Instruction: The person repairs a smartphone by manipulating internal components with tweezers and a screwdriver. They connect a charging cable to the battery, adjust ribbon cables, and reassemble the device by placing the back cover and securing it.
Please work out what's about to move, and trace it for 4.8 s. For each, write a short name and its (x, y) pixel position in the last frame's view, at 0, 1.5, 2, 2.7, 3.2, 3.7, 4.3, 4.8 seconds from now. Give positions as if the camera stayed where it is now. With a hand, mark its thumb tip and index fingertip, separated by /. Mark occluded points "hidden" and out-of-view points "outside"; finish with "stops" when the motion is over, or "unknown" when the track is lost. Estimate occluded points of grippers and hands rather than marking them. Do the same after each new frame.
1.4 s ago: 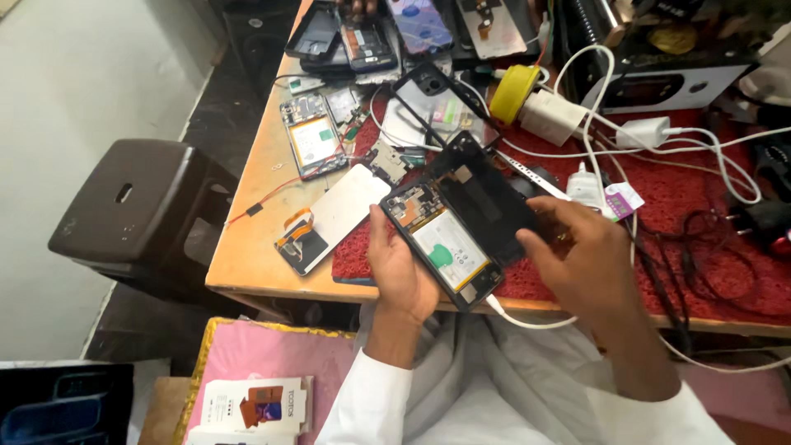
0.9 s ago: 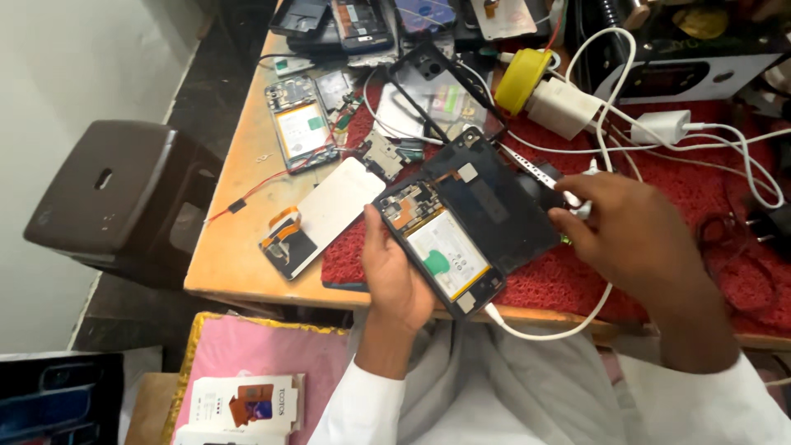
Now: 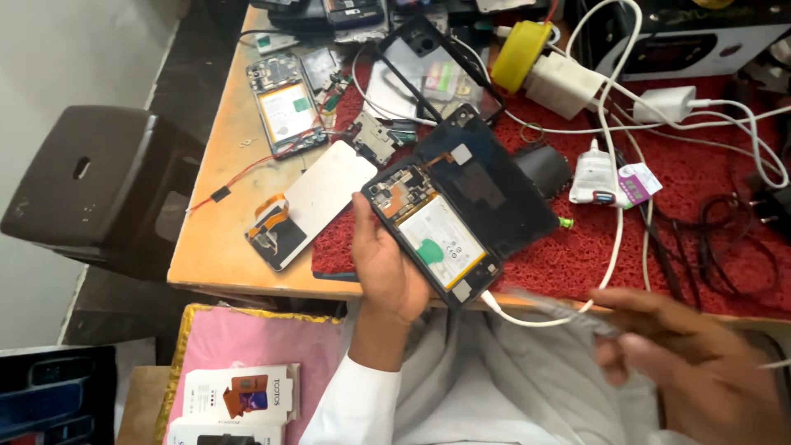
opened black smartphone with attached back cover: (446, 224) (430, 224) stops
metal tweezers: (578, 318) (529, 297) (524, 291) (523, 293) (524, 291) (535, 296) (529, 292) (528, 295)
left hand: (355, 196)/(414, 171) (426, 229)/(412, 206) (425, 231)/(408, 211) (428, 237)/(411, 215) stops
right hand: (647, 351)/(617, 304) (538, 328)/(545, 302) (535, 327)/(533, 283) (529, 328)/(530, 300) (529, 328)/(530, 298) (540, 321)/(540, 292) (534, 318)/(537, 298) (531, 324)/(539, 303)

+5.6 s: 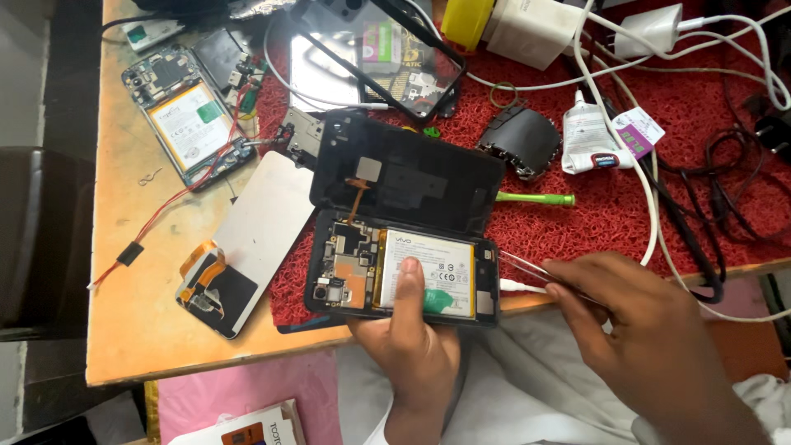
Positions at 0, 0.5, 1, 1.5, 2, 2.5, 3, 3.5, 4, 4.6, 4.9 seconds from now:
metal tweezers: (551, 278) (555, 283) (549, 288) (547, 290) (541, 293) (546, 278) (539, 269) (528, 261) (543, 267) stops
right hand: (553, 291)/(551, 266) (549, 295)/(559, 272) (542, 299)/(546, 278) (536, 300)/(540, 291) (532, 296)/(535, 284) (546, 292)/(543, 266) (545, 284)/(543, 261) (567, 291)/(537, 251) (549, 288)/(544, 261) (544, 281)/(545, 254) (547, 287)/(548, 264)

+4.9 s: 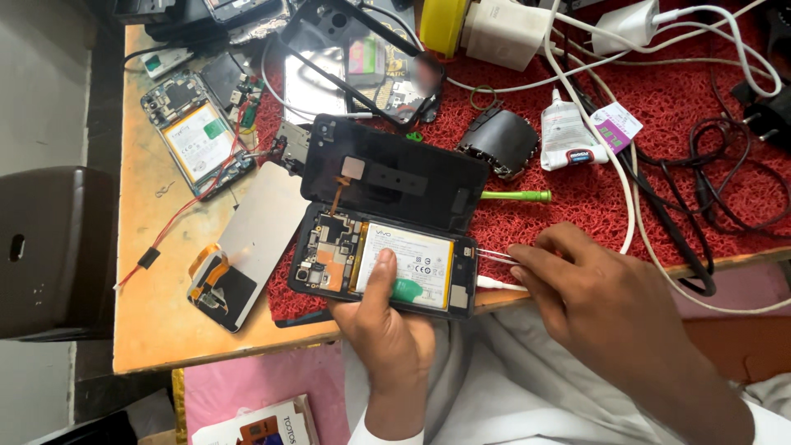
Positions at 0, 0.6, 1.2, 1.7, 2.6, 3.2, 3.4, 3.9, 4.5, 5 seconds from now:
opened black smartphone with attached back cover: (387, 239) (390, 239) (391, 237) (393, 238) (394, 239) (392, 239) (391, 239) (392, 238) (393, 231) (409, 205)
metal tweezers: (514, 260) (510, 262) (510, 259) (514, 255) (503, 247) (511, 247) (495, 246) (492, 248) (542, 256) (554, 300)
left hand: (387, 258)/(358, 229) (383, 258)/(353, 226) (382, 255)/(350, 221) (381, 256)/(355, 220) (381, 255)/(353, 216) (379, 257)/(354, 218) (378, 256)/(354, 219) (377, 254)/(355, 221) (382, 249)/(360, 218) (381, 197)/(356, 167)
right hand: (518, 280)/(519, 258) (531, 287)/(518, 255) (528, 286)/(520, 258) (525, 270)/(525, 249) (515, 260)/(511, 237) (511, 260)/(505, 242) (514, 256)/(500, 239) (507, 258)/(497, 237) (522, 265)/(524, 248) (563, 298)/(551, 291)

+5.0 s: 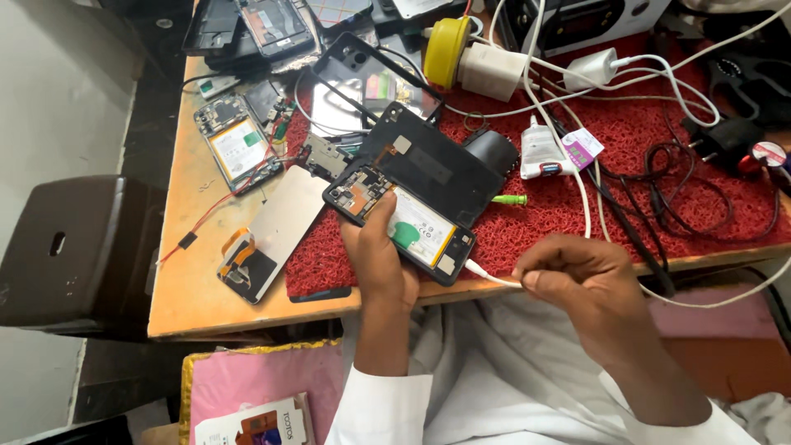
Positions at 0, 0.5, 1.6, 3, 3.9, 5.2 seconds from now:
metal tweezers: (525, 283) (535, 297) (490, 263) (477, 265) (488, 306) (480, 304)
left hand: (389, 195)/(370, 174) (385, 197)/(374, 175) (364, 202)/(372, 186) stops
right hand: (533, 282)/(523, 275) (525, 294)/(506, 274) (534, 272)/(511, 246) (497, 268)/(486, 251) (509, 325)/(510, 302) (499, 321)/(491, 301)

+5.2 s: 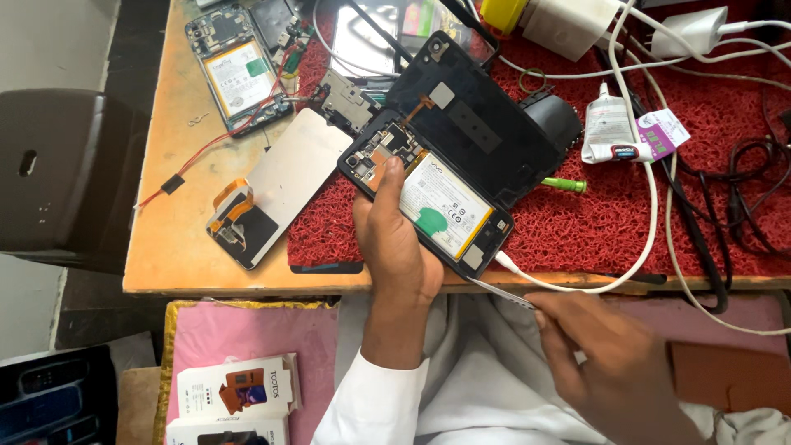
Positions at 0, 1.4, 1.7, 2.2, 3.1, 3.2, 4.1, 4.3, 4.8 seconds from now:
metal tweezers: (519, 299) (511, 295) (506, 293) (525, 294) (522, 296) (519, 296) (510, 287) (503, 286) (502, 286)
right hand: (540, 322)/(534, 298) (529, 316)/(521, 282) (514, 314)/(508, 281) (528, 313)/(531, 280) (522, 310)/(521, 279) (523, 312)/(523, 282) (526, 295)/(516, 277) (523, 303)/(509, 278) (510, 299)/(499, 272)

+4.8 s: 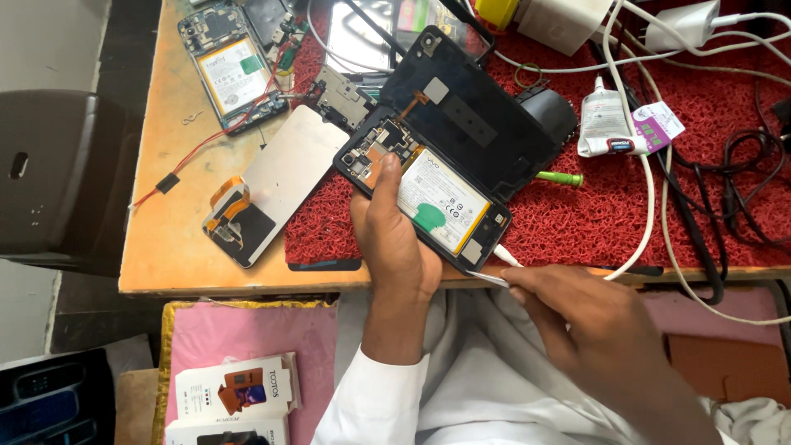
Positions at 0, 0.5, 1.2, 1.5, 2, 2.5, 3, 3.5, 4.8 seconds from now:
metal tweezers: (502, 283) (510, 284) (499, 277) (499, 283) (495, 282) (502, 284) (496, 281) (505, 289) (507, 236)
right hand: (510, 296)/(498, 269) (512, 295)/(510, 271) (510, 290)/(502, 269) (510, 294)/(504, 272) (503, 299)/(498, 271) (503, 298)/(497, 271) (512, 293)/(497, 272) (498, 303)/(496, 276) (534, 244)/(510, 224)

